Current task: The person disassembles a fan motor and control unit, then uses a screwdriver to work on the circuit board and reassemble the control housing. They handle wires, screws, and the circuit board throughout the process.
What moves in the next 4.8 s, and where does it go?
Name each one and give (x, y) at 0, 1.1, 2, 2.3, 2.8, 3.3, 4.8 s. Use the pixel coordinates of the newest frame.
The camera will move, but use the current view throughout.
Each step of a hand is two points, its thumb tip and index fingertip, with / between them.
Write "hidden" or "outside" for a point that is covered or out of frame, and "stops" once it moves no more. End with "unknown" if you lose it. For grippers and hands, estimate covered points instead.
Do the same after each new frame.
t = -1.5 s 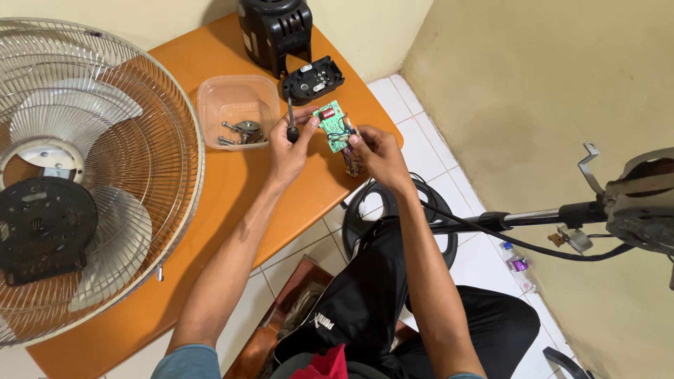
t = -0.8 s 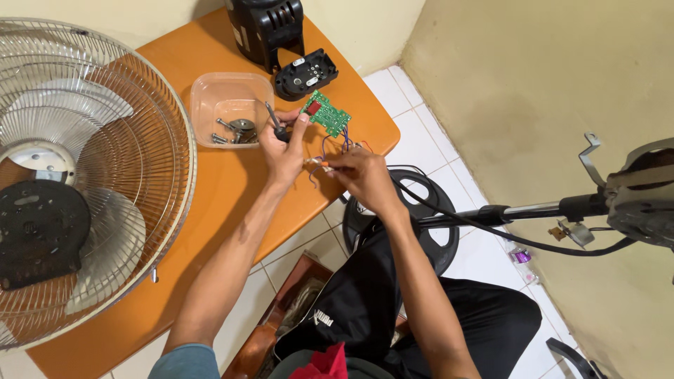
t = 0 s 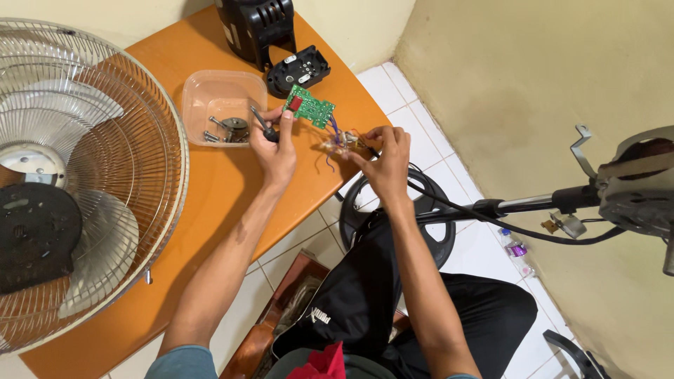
green circuit board with wires: (310, 107) (331, 111) stops
black-handled screwdriver: (264, 125) (289, 128) stops
black oval control housing shell: (297, 71) (297, 71) (297, 71) (296, 70) (348, 66) (350, 92) (327, 109)
left hand: (288, 114)/(283, 113) (317, 127)/(315, 119) (318, 128)/(316, 125) (317, 129)/(314, 125) (320, 130)/(317, 126) (320, 131)/(319, 124) (316, 127)/(306, 119)
right hand: (347, 155)/(371, 137) (345, 122)/(343, 127) (332, 63)/(330, 46) (319, 69)/(322, 51) (363, 85)/(379, 57) (351, 120)/(368, 101) (359, 123)/(363, 117)

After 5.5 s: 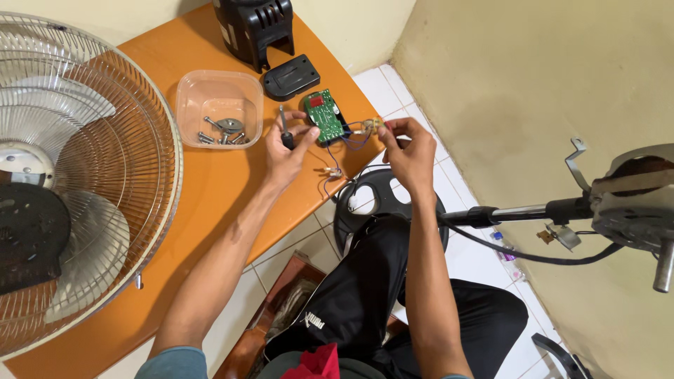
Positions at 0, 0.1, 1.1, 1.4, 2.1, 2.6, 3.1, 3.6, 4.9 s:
green circuit board with wires: (324, 117) (329, 120) (327, 125) (328, 126) (322, 124) (323, 127) (328, 127) (322, 123) (335, 138)
black-handled screwdriver: (285, 130) (292, 133) (303, 131) (307, 137) (299, 131) (290, 131) (298, 136) (294, 130) (307, 137)
left hand: (315, 133)/(303, 116) (320, 136)/(308, 113) (320, 134)/(320, 137) (326, 137)/(327, 137) (317, 134)/(314, 140) (315, 137)/(321, 135) (323, 140)/(321, 133) (313, 132)/(318, 128) (326, 145)/(332, 114)
right hand: (381, 128)/(386, 129) (383, 118)/(388, 121) (347, 146)/(343, 123) (355, 136)/(351, 113) (362, 144)/(353, 127) (367, 138)/(363, 125) (353, 128)/(357, 115) (369, 155)/(370, 124) (351, 135)/(352, 125)

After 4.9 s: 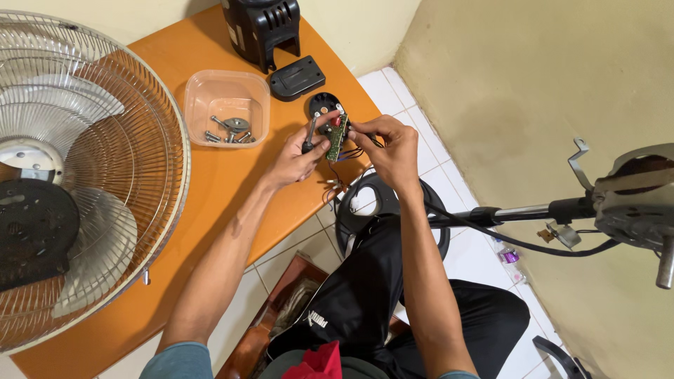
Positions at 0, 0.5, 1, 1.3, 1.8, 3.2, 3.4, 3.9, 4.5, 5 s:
green circuit board with wires: (337, 137) (331, 138) (332, 141) (335, 141) (332, 134) (325, 130) (322, 128) (328, 138) (331, 137) (323, 127)
black-handled screwdriver: (310, 136) (307, 136) (310, 137) (310, 136) (297, 129) (301, 136) (299, 131) (302, 132) (308, 139) (299, 129)
left hand: (328, 144)/(334, 114) (328, 144)/(334, 119) (332, 148)/(338, 121) (335, 148)/(336, 118) (332, 141)/(328, 125) (327, 135)/(321, 131) (327, 132)/(319, 126) (329, 142)/(326, 136) (333, 142)/(323, 138) (324, 134)/(315, 131)
right hand: (353, 135)/(355, 125) (341, 139)/(343, 133) (342, 141)/(348, 138) (347, 138)/(352, 133) (355, 181)/(361, 128) (353, 122)/(354, 120) (344, 137)/(349, 125) (349, 155)/(348, 132) (348, 140)/(353, 132) (333, 156)/(336, 136)

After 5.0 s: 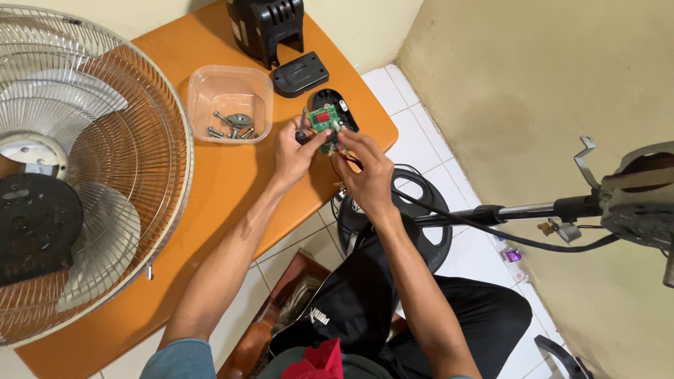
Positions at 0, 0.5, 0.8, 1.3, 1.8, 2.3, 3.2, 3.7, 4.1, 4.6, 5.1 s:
green circuit board with wires: (326, 125) (329, 123) (324, 120) (326, 121) (323, 119) (319, 123) (328, 135) (327, 129) (334, 108) stops
black-handled screwdriver: (302, 126) (298, 128) (295, 126) (296, 125) (295, 124) (292, 123) (307, 132) (302, 125) (305, 98) stops
left hand: (328, 132)/(318, 129) (323, 129)/(324, 132) (326, 131)/(324, 127) (328, 135)/(325, 125) (329, 131)/(321, 129) (322, 123)/(314, 127) (332, 141)/(333, 139) (330, 136)/(325, 134) (337, 109)/(334, 109) (323, 108)/(317, 115) (326, 107)/(312, 110)
right hand: (336, 154)/(340, 134) (340, 150)/(345, 130) (336, 164)/(346, 148) (336, 154)/(358, 137) (320, 153)/(338, 134) (333, 151)/(336, 137) (349, 136)/(363, 127) (355, 133)/(353, 130) (350, 111)/(356, 118) stops

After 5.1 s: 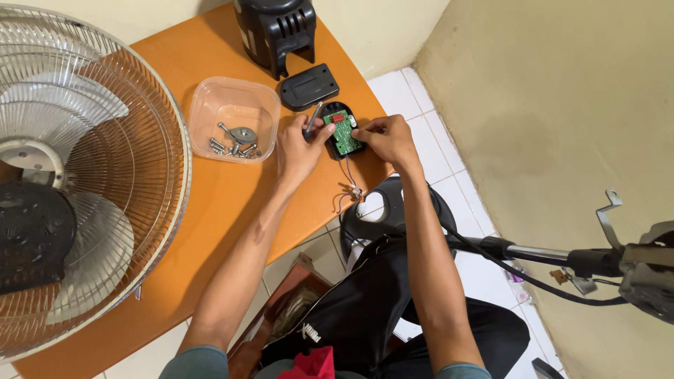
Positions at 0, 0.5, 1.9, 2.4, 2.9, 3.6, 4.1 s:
green circuit board with wires: (343, 132) (349, 127) (346, 127) (348, 128) (370, 126) (367, 135) (357, 138)
black-handled screwdriver: (312, 122) (321, 125) (320, 126) (319, 127) (322, 127) (329, 136) (312, 130)
black oval control housing shell: (343, 130) (349, 131) (344, 134) (346, 135) (343, 135) (341, 152) (345, 151)
left hand: (332, 127)/(318, 128) (332, 135)/(322, 109) (334, 140)/(327, 107) (334, 139)/(325, 107) (345, 142)/(322, 112) (336, 173)/(326, 129) (311, 144)/(307, 103)
right hand: (356, 134)/(363, 135) (363, 129)/(370, 133) (357, 126)/(369, 131) (361, 128)/(370, 135) (382, 130)/(389, 137) (379, 138)/(389, 144) (370, 142)/(382, 145)

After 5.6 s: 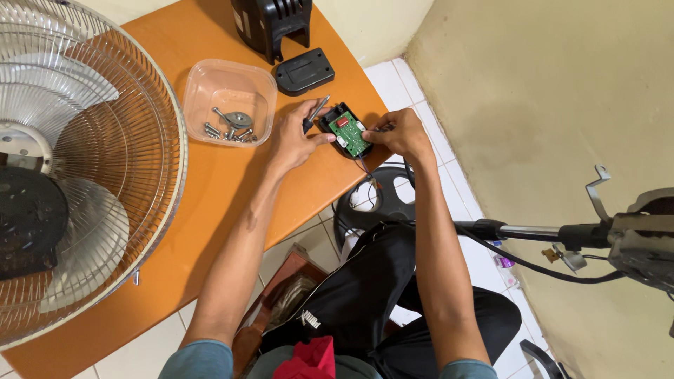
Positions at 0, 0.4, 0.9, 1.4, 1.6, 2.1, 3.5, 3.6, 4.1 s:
black-handled screwdriver: (313, 116) (322, 113) (324, 115) (328, 116) (328, 117) (327, 117) (324, 119) (325, 119) (334, 125)
black oval control housing shell: (345, 132) (347, 130) (346, 135) (349, 136) (350, 137) (348, 139) (354, 137) (354, 137) (353, 143)
left hand: (333, 139)/(321, 102) (341, 127)/(331, 116) (344, 131)/(332, 118) (344, 132)/(330, 118) (348, 134)/(330, 119) (346, 134)/(329, 117) (338, 134)/(338, 123) (337, 136)/(337, 123) (348, 139)/(344, 122)

